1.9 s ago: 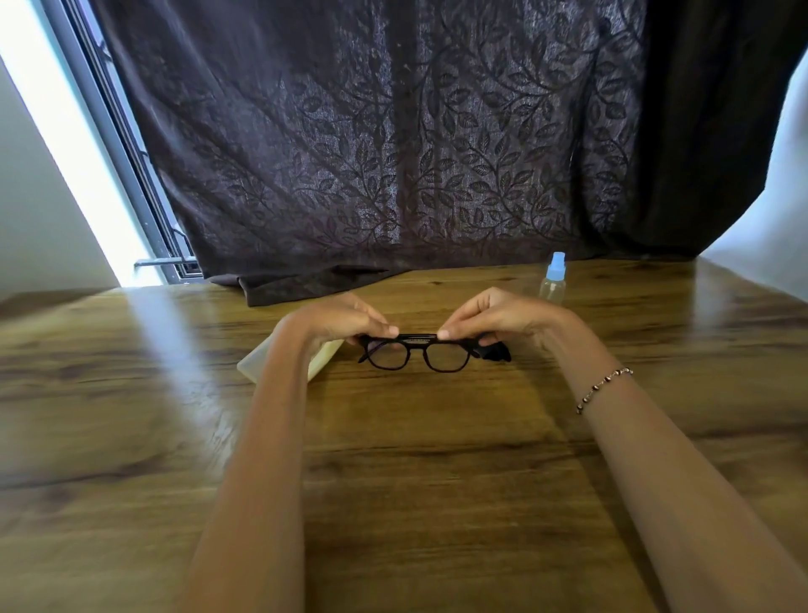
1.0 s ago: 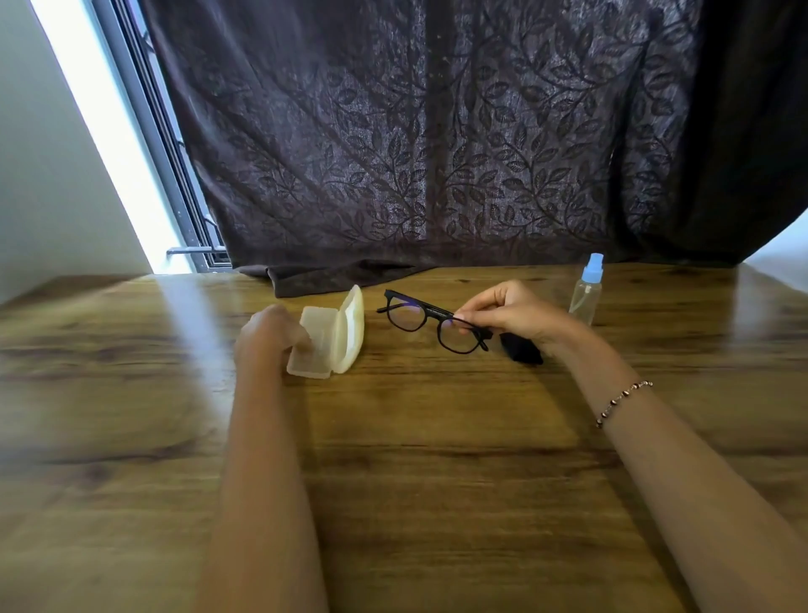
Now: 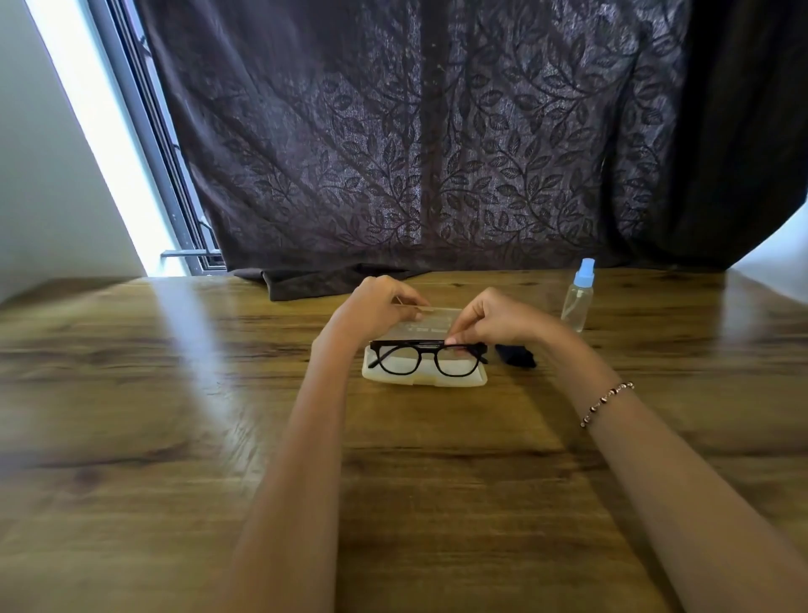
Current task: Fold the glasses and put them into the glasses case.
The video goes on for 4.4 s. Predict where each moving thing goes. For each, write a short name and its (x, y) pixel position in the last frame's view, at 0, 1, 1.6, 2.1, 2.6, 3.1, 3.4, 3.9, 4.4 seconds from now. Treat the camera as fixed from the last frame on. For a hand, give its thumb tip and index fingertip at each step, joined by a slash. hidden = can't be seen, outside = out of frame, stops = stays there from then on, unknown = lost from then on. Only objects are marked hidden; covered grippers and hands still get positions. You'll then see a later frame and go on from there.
right hand: (441, 343)/(441, 343) (434, 350)/(434, 346) (433, 349)/(429, 345) (424, 351)/(419, 345) (418, 351)/(412, 343) (421, 352)/(418, 349) (427, 349)/(414, 350) (433, 333)/(424, 330) (451, 345)/(445, 335)

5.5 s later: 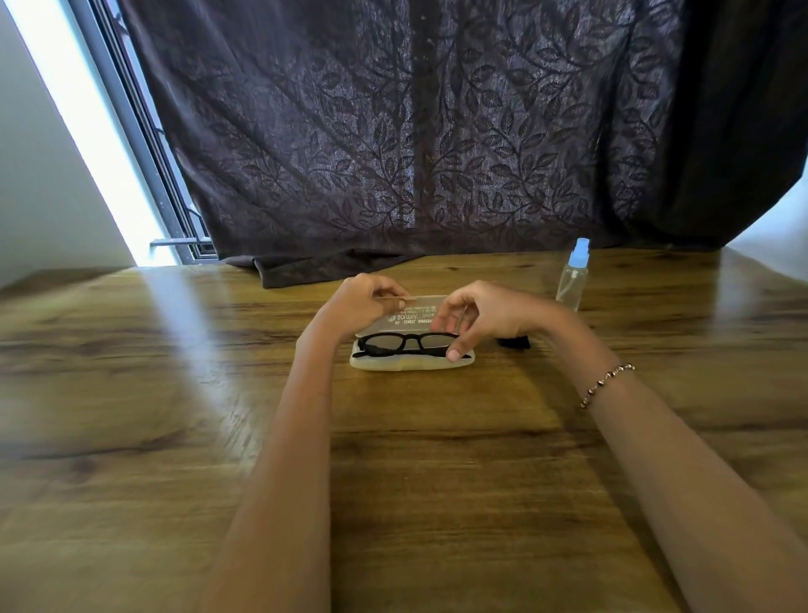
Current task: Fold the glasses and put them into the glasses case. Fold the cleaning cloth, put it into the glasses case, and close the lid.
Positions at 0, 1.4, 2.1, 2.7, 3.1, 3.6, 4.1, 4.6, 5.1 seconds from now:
black cleaning cloth: (514, 341) (504, 307) (464, 270) (458, 258) (464, 272) (461, 273) (464, 276) (453, 286) (446, 280)
left hand: (404, 304)/(410, 299) (401, 272)/(400, 272) (453, 245)/(457, 248) (427, 228)/(430, 228) (435, 228)/(441, 235) (433, 238)/(434, 240) (447, 251)/(448, 244) (432, 251)/(445, 244) (430, 242)/(432, 229)
right hand: (445, 362)/(431, 331) (493, 294)/(499, 288) (463, 253)/(458, 254) (473, 243)/(467, 238) (469, 249)/(466, 216) (472, 234)/(474, 232) (475, 237)/(470, 229) (476, 250)/(469, 242) (469, 252)/(469, 234)

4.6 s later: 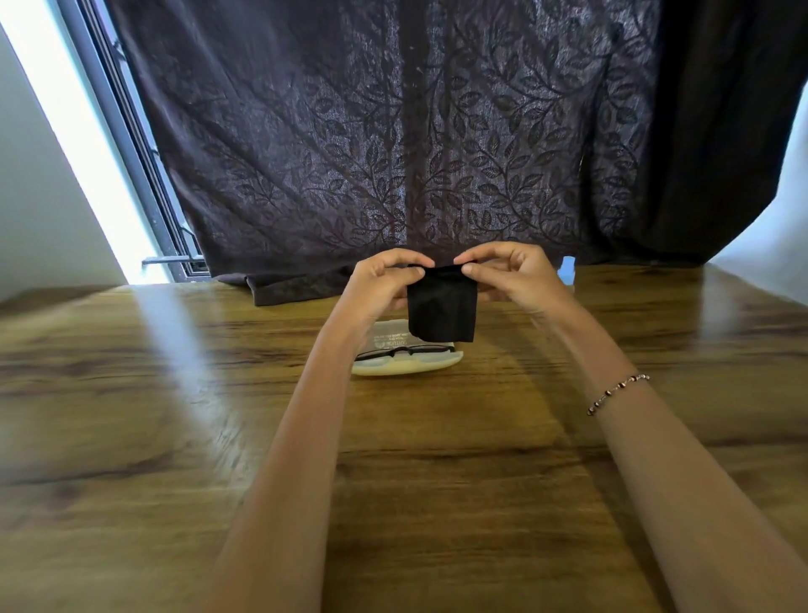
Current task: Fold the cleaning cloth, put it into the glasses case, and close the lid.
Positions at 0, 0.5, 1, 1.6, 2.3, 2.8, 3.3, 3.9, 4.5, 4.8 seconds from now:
black cleaning cloth: (442, 305) (435, 299) (435, 299) (439, 294) (440, 288) (437, 284) (438, 282) (434, 278) stops
left hand: (421, 270)/(434, 263) (419, 262)/(421, 249) (415, 267)/(427, 260) (420, 266)/(427, 255) (412, 265)/(428, 257) (417, 268)/(420, 254) (419, 255)/(422, 256) (417, 263)/(422, 259) stops
right hand: (464, 269)/(457, 262) (458, 271)/(457, 254) (459, 272)/(451, 262) (459, 268)/(457, 259) (457, 269)/(455, 261) (456, 274)/(453, 255) (455, 269)/(450, 263) (450, 275)/(447, 265) stops

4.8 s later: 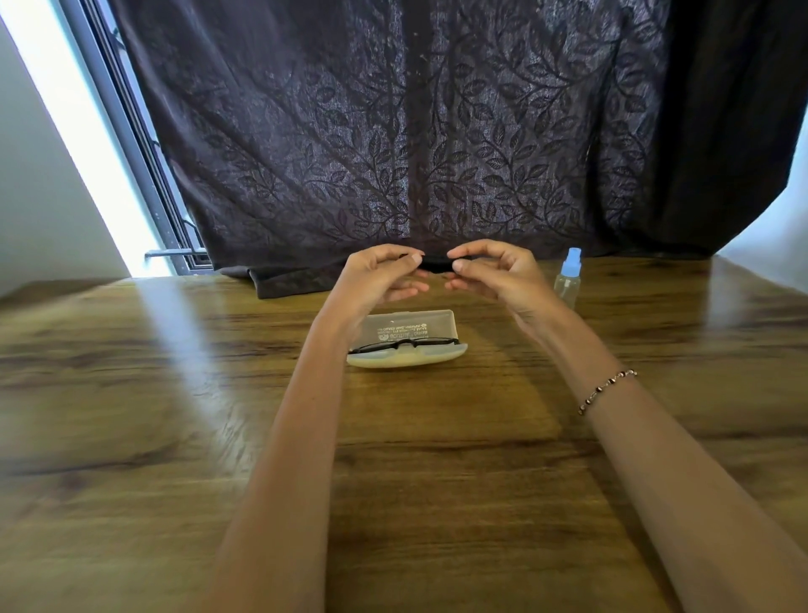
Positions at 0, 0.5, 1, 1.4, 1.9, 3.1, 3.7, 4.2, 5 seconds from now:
black cleaning cloth: (436, 264) (431, 274) (431, 271) (422, 274) (418, 318) (420, 303) (409, 342) (407, 329) (416, 336)
left hand: (419, 258)/(423, 255) (413, 269)/(417, 262) (414, 264)/(416, 262) (406, 265)/(409, 264) (406, 316)/(404, 314) (371, 294)/(372, 292) stops
right hand: (454, 267)/(449, 256) (444, 281)/(440, 261) (446, 271)/(447, 269) (442, 281)/(438, 270) (431, 318)/(428, 316) (439, 304)/(439, 299) (427, 332)/(427, 333) (426, 320)/(414, 323) (427, 324)/(420, 329)

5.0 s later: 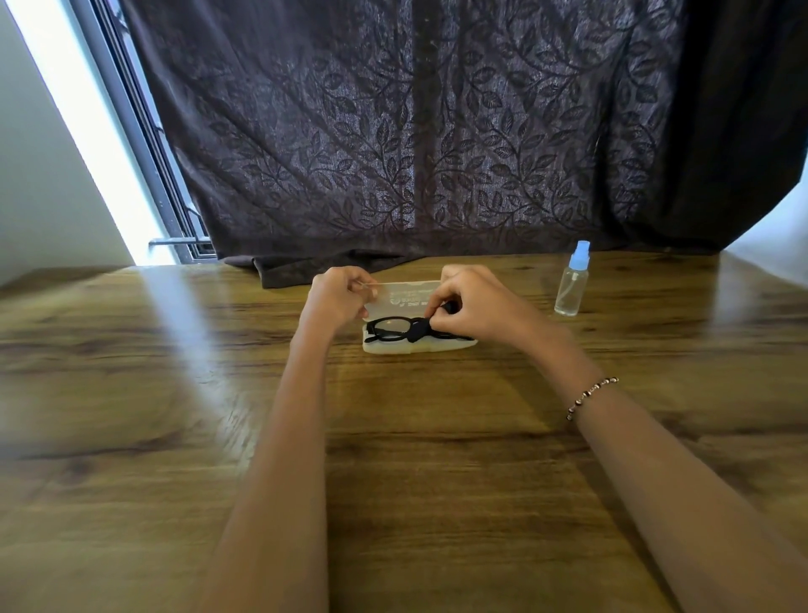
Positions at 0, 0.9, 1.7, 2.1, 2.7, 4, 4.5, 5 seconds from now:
translucent cream glasses case: (417, 319) (414, 319) (416, 319) (416, 319) (412, 318) (414, 318) (414, 319) (433, 296)
left hand: (373, 290)/(375, 284) (373, 291)/(374, 286) (373, 290)/(375, 285) (373, 289)/(374, 285) (370, 283)/(376, 282) (401, 331)/(399, 293) (402, 330)/(405, 301) (416, 310)/(412, 266)
right hand: (433, 315)/(426, 320) (423, 325)/(421, 326) (425, 321)/(423, 317) (420, 320)/(419, 313) (420, 349)/(418, 274) (427, 330)/(430, 290) (424, 327)/(426, 295) (450, 296)/(452, 282)

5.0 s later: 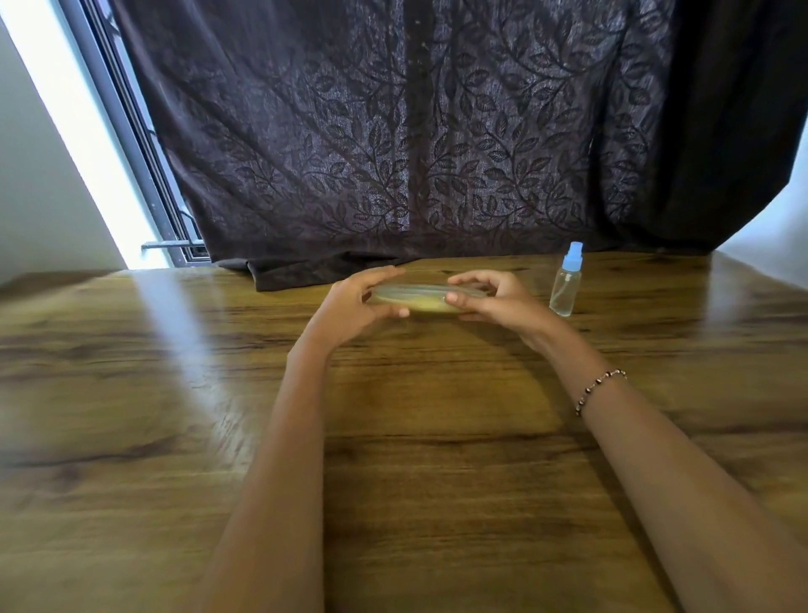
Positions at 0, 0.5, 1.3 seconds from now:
translucent cream glasses case: (427, 298) (474, 295) (472, 306)
left hand: (409, 312)/(406, 268) (440, 308)/(424, 275) (441, 315)/(427, 284)
right hand: (444, 298)/(445, 284) (490, 303)/(490, 268) (490, 314)/(489, 283)

